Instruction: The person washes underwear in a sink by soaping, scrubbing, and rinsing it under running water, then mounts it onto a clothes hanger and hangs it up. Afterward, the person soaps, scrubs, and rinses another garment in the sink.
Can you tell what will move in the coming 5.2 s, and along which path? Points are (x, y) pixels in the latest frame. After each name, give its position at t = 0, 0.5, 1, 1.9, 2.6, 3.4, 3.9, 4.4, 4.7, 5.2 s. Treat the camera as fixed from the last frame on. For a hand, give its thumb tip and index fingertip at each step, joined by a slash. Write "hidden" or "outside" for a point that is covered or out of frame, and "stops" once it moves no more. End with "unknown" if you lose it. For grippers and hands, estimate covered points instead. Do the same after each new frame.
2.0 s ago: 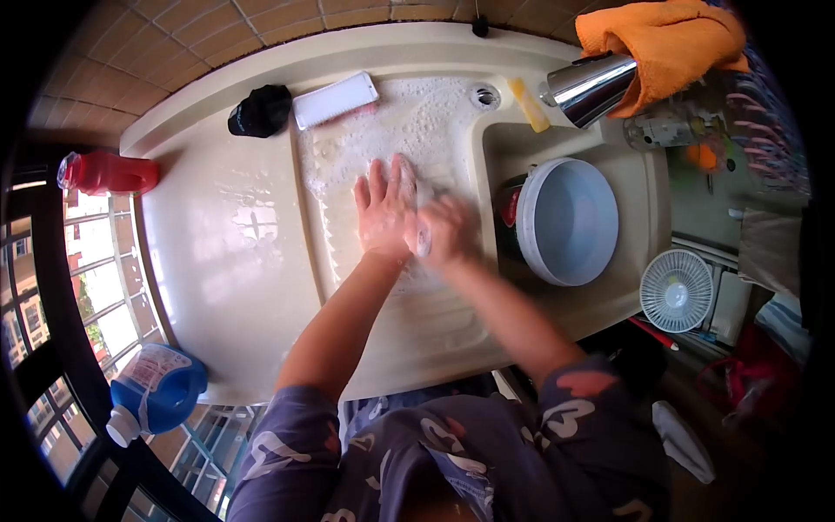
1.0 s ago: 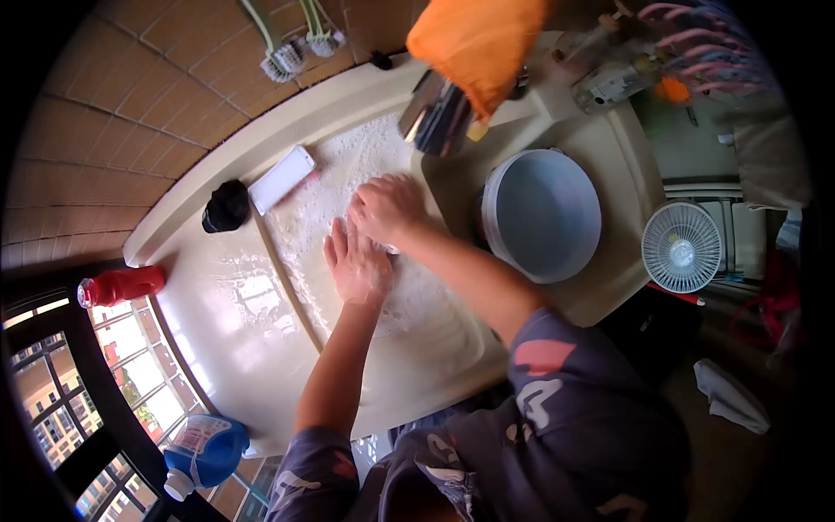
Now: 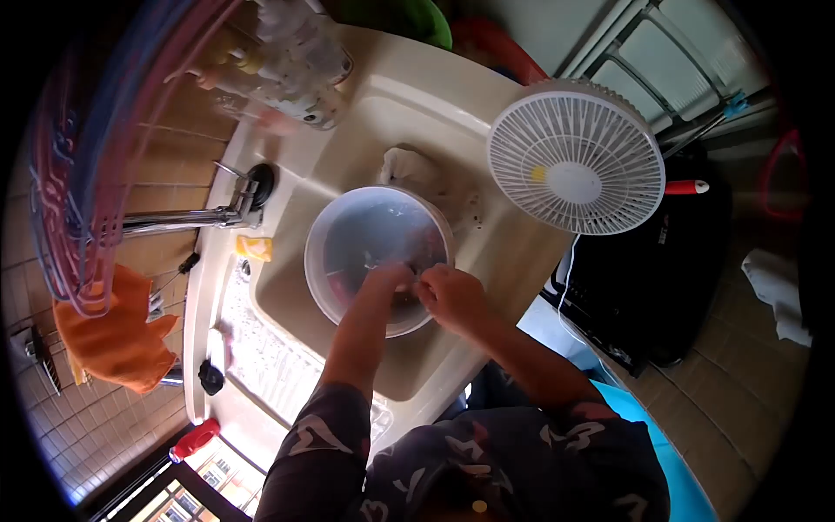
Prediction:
pinkish-beige underwear: (416, 268) (280, 346) (271, 385) (253, 372) (259, 366) (265, 369) (250, 346) (250, 347) (253, 351) (272, 389)
chrome faucet lever: (228, 170) (228, 170) (228, 170) hidden hidden hidden hidden (230, 167) (210, 198) (210, 198)
left hand: (406, 279)/(405, 269) (236, 369)/(239, 351) (276, 405)/(260, 400) (270, 374)/(254, 364) (265, 373)/(247, 360) (272, 369)/(251, 357) (263, 371)/(246, 362) (268, 371)/(246, 363) (280, 371)/(264, 354) (273, 372)/(247, 366)
right hand: (419, 289)/(428, 287) (330, 295)/(317, 268) (244, 355)/(242, 343) (238, 371)/(242, 367) (245, 359)/(257, 356) (256, 379)/(265, 377) (210, 262)/(218, 252) (243, 182)/(242, 176) (256, 324)/(244, 313) (265, 381)/(271, 377)

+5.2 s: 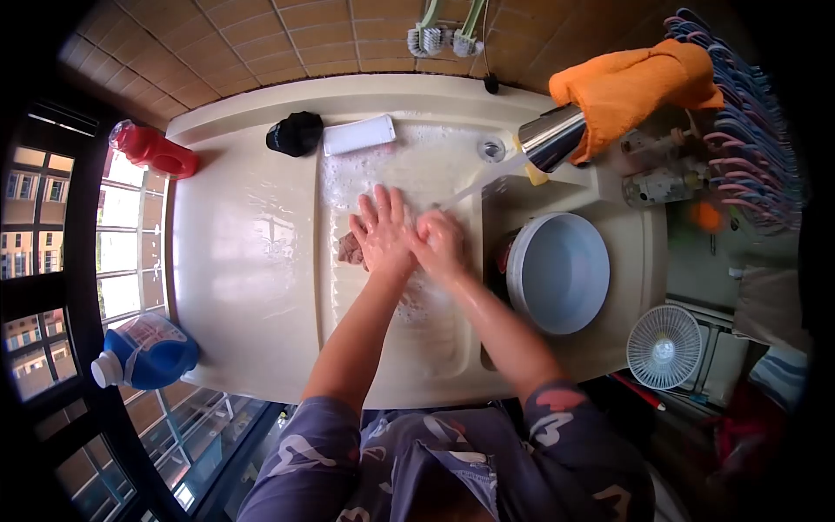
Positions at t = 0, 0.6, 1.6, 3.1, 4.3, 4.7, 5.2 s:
pinkish-beige underwear: (391, 240) (402, 214) (417, 221) (403, 224) (418, 237) (434, 252) (419, 249)
white rectangular scrub brush: (359, 134) (359, 134) (359, 134) (359, 134) (388, 144) (353, 164) (308, 193)
left hand: (412, 230)/(390, 191) (418, 223)/(408, 185) (446, 225)/(431, 198) (406, 228)/(390, 194) (405, 161)/(400, 136) (447, 205)/(462, 178) (461, 158)/(459, 148)
right hand: (409, 230)/(421, 236) (412, 150)/(421, 160) (457, 227)/(464, 199) (399, 211)/(402, 217) (415, 196)/(430, 183) (461, 161)/(442, 161) (478, 172)/(450, 171)

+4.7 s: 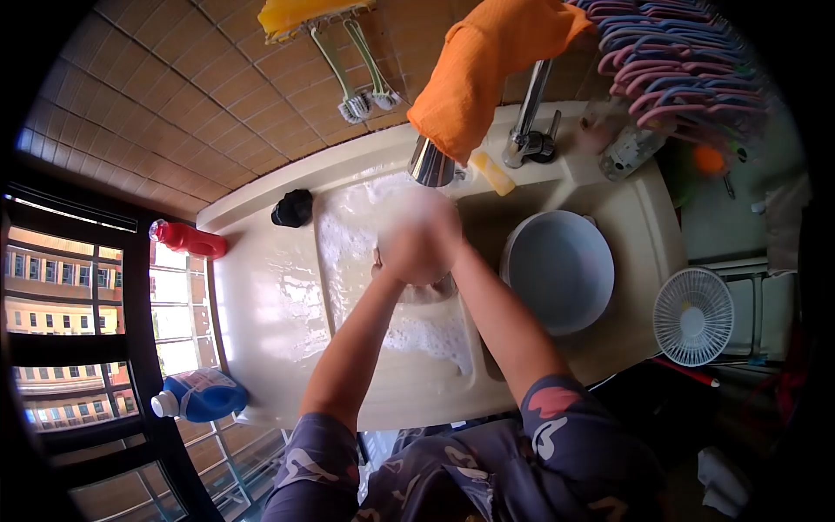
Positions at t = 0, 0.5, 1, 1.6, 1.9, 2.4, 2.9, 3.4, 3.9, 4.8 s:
pinkish-beige underwear: (420, 281) (406, 281) (393, 281) (421, 256) (411, 252) (414, 255) (417, 256) (346, 278) (384, 290) (395, 329)
white rectangular scrub brush: (340, 223) (309, 254) (281, 284) (282, 316) stops
left hand: (422, 237)/(429, 211) (406, 196)/(408, 187) (290, 283)/(275, 275) (384, 272)/(373, 256) (394, 265)/(379, 238) (396, 261)/(385, 234) (399, 254)/(385, 230) (320, 317)/(308, 311) (443, 308)/(427, 280) (476, 396)/(444, 374)
right hand: (421, 197)/(410, 201) (429, 203)/(411, 208) (402, 266)/(412, 257) (427, 197)/(441, 202) (378, 200)/(394, 185) (374, 197)/(385, 204) (377, 201)/(388, 210) (442, 244)/(443, 233) (548, 326)/(549, 321) (547, 324)/(546, 323)

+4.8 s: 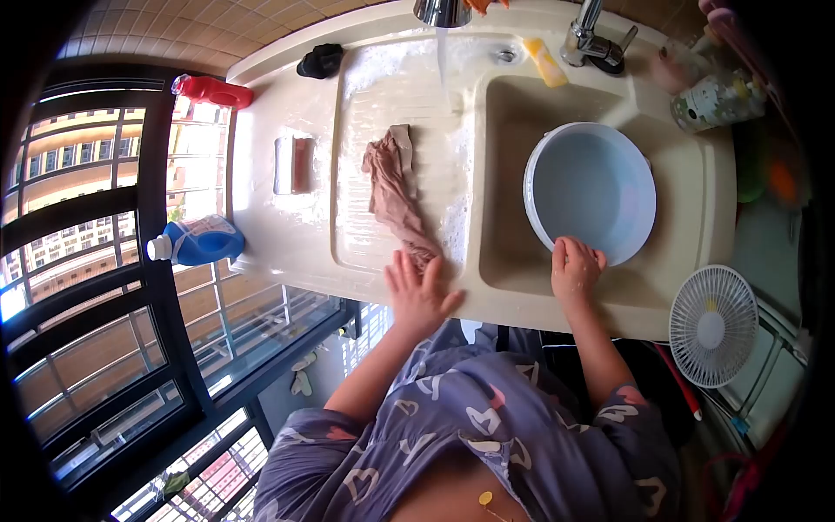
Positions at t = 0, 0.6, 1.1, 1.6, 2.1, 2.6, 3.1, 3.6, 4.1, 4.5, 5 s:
pinkish-beige underwear: (397, 196) (401, 96) (433, 158) (406, 145) (436, 136) (428, 121) (427, 114) (432, 127) (437, 110) (440, 129) (431, 124)
left hand: (459, 293)/(434, 257) (458, 86)/(454, 69) (443, 267)/(429, 232) (357, 103)/(337, 85) (436, 46)/(431, 37) (373, 139)/(370, 125) (411, 133)/(402, 100) stops
right hand: (561, 243)/(561, 243) (561, 244)/(559, 243) (560, 244)/(558, 244) (557, 241)/(555, 241) (387, 168)/(411, 127) (432, 108)/(452, 100) (402, 111)/(414, 113) (402, 109)/(418, 118) (404, 97)/(410, 112) (409, 67)/(426, 68) (402, 57)/(421, 72)

